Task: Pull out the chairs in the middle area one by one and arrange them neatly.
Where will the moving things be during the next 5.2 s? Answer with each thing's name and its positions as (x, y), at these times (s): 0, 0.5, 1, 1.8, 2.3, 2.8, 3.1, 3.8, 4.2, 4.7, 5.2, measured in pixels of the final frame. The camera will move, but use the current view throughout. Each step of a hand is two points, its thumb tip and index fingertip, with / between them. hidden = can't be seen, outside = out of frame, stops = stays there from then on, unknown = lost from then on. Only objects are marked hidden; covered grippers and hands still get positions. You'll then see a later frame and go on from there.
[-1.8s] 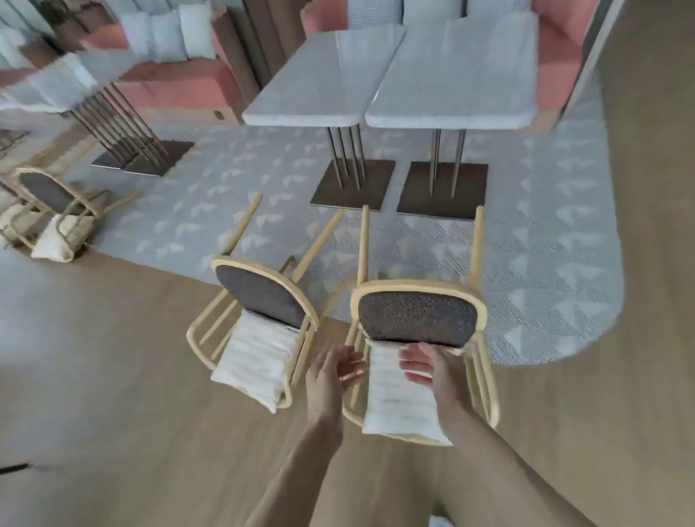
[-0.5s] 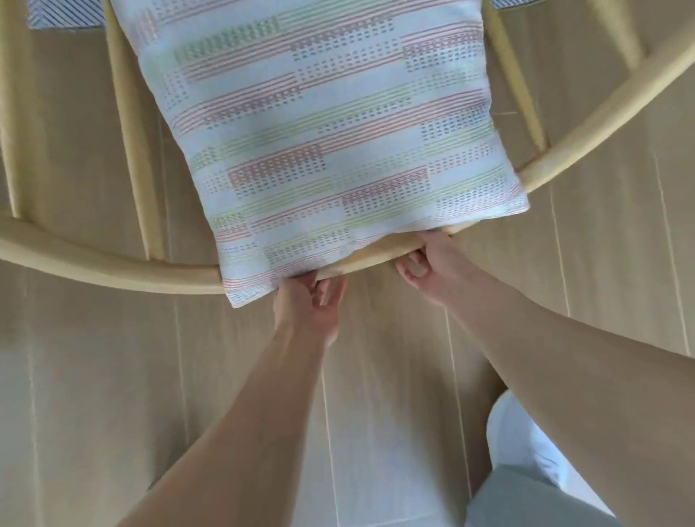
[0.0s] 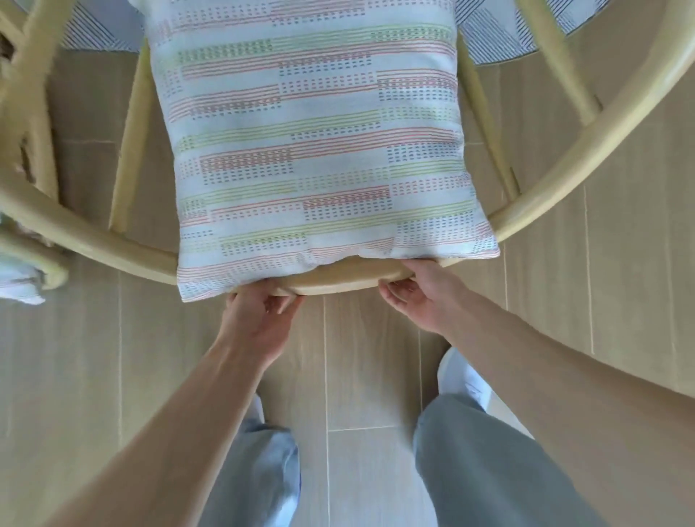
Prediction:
wooden armchair with striped cushion: (315, 87) outside outside outside outside stops
wooden armchair with striped cushion: (24, 234) (24, 234) (24, 234) (24, 234) (24, 234) (24, 234) (24, 234) (24, 234) (24, 234) (24, 234) outside
right hand: (390, 263)/(394, 261) outside/(586, 147) unknown

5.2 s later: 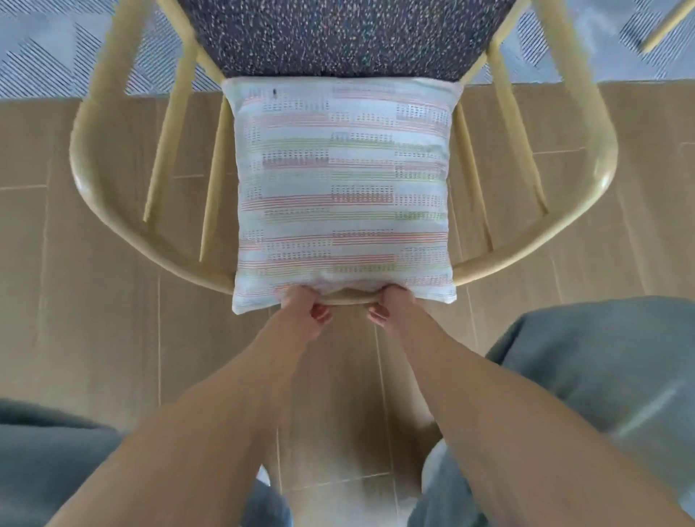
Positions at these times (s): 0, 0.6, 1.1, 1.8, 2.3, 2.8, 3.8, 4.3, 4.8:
wooden armchair with striped cushion: (342, 120) (343, 109) outside hidden hidden hidden hidden hidden hidden
left hand: (325, 303)/(324, 295) (324, 295)/(316, 288) (294, 161)/(289, 200) unknown
right hand: (381, 301)/(376, 294) (379, 299)/(378, 287) (433, 187)/(463, 200) unknown

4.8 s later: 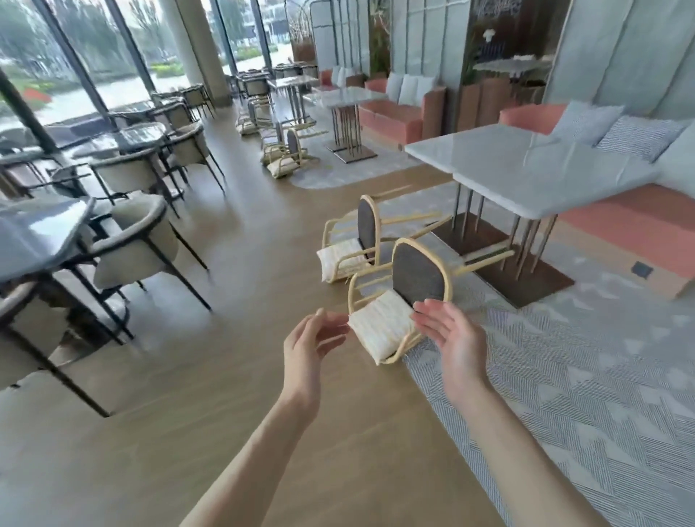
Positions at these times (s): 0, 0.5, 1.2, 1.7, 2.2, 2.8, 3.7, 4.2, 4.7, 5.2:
wooden armchair with striped cushion: (404, 299) (404, 299) (404, 299) (404, 299) (404, 299) (422, 319) (412, 307) (402, 275) (428, 258) (455, 247)
left hand: (320, 316)/(341, 325) (290, 209)/(302, 215) (326, 174)/(331, 179) (347, 225)/(351, 227) (349, 295)/(349, 298) (352, 332)/(356, 330) (341, 315)/(344, 309) (338, 258)/(337, 262) (376, 222)/(375, 225) (410, 207)/(408, 209)
right hand: (441, 307)/(423, 307) (379, 224)/(369, 223) (380, 201)/(376, 201) (371, 252)/(371, 251) (366, 320)/(364, 318) (369, 352)/(372, 352) (355, 333)/(357, 334) (349, 278)/(349, 280) (388, 237)/(389, 243) (424, 221)/(421, 224)

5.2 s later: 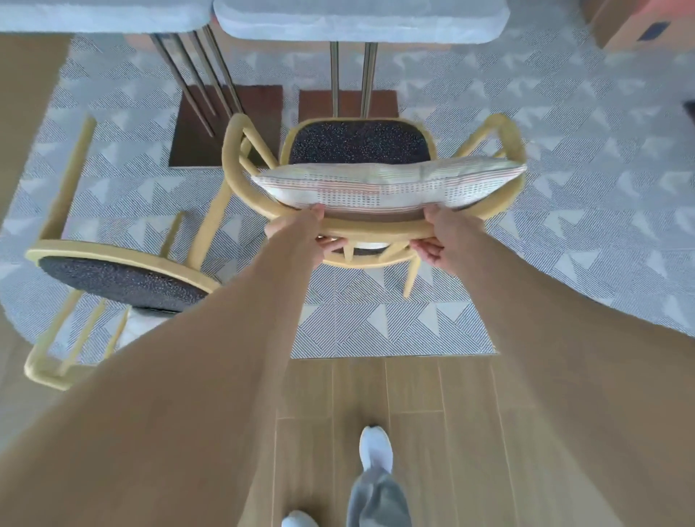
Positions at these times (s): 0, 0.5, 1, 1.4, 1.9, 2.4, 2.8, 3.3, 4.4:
wooden armchair with striped cushion: (369, 183) (365, 189) (387, 191) stops
wooden armchair with striped cushion: (119, 310) (119, 310) (119, 310) (119, 310) (119, 310) (119, 310) (119, 310) (119, 310) (199, 315)
left hand: (334, 213)/(324, 222) (330, 226)/(328, 245) outside unknown
right hand: (421, 220)/(422, 231) (419, 207)/(424, 228) (165, 205)/(166, 250) unknown

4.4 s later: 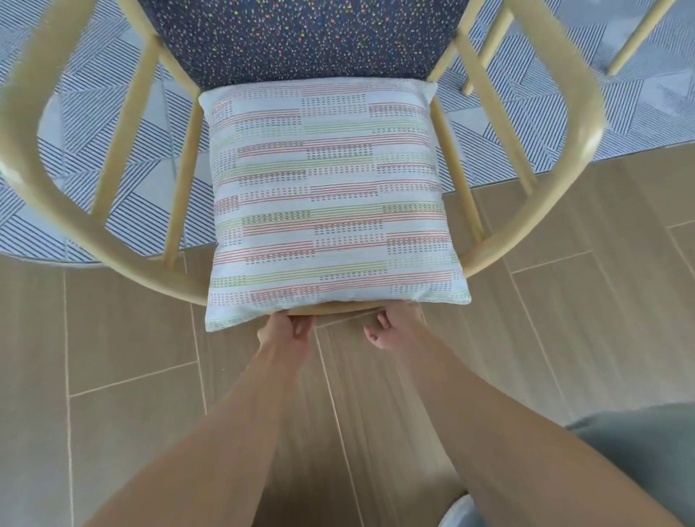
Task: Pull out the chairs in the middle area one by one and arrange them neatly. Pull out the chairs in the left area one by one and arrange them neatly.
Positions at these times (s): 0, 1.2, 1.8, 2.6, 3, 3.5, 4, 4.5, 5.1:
wooden armchair with striped cushion: (324, 125) outside outside outside outside outside outside hidden hidden

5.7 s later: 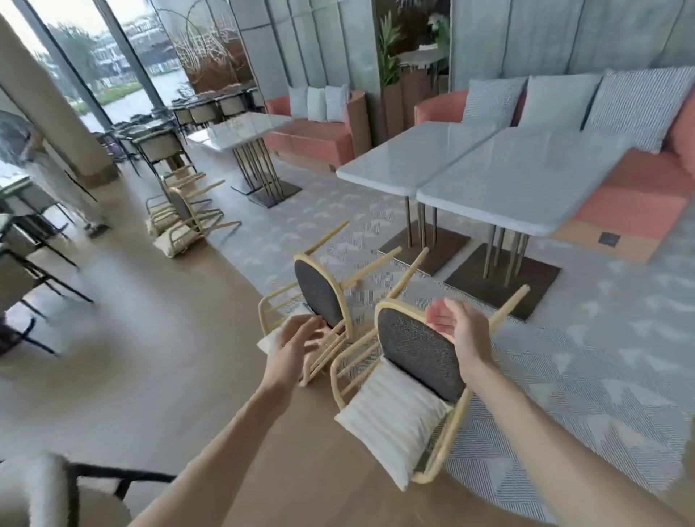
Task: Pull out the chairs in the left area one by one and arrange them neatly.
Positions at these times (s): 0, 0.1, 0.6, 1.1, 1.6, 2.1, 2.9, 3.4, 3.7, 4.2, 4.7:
wooden armchair with striped cushion: (407, 382) (407, 382) (407, 382) (407, 382) (407, 382) (411, 390) (387, 352) (375, 309) (376, 290) (396, 265) (404, 254)
left hand: (312, 321)/(323, 323) (298, 300)/(307, 304) (330, 295)/(335, 298) (325, 331)/(328, 336) (345, 432)/(348, 430) (350, 438)/(356, 426) (328, 398)/(333, 391) (329, 339)/(327, 341) (340, 311)/(336, 311) (368, 276)/(366, 281) (375, 267)/(373, 271)
right hand: (446, 302)/(430, 310) (433, 298)/(420, 304) (428, 336)/(423, 342) (370, 389)/(364, 386) (377, 459)/(374, 453) (378, 461)/(383, 459) (360, 425)/(361, 424) (363, 374)/(365, 374) (374, 342)/(373, 343) (400, 298)/(402, 305) (416, 286)/(413, 294)

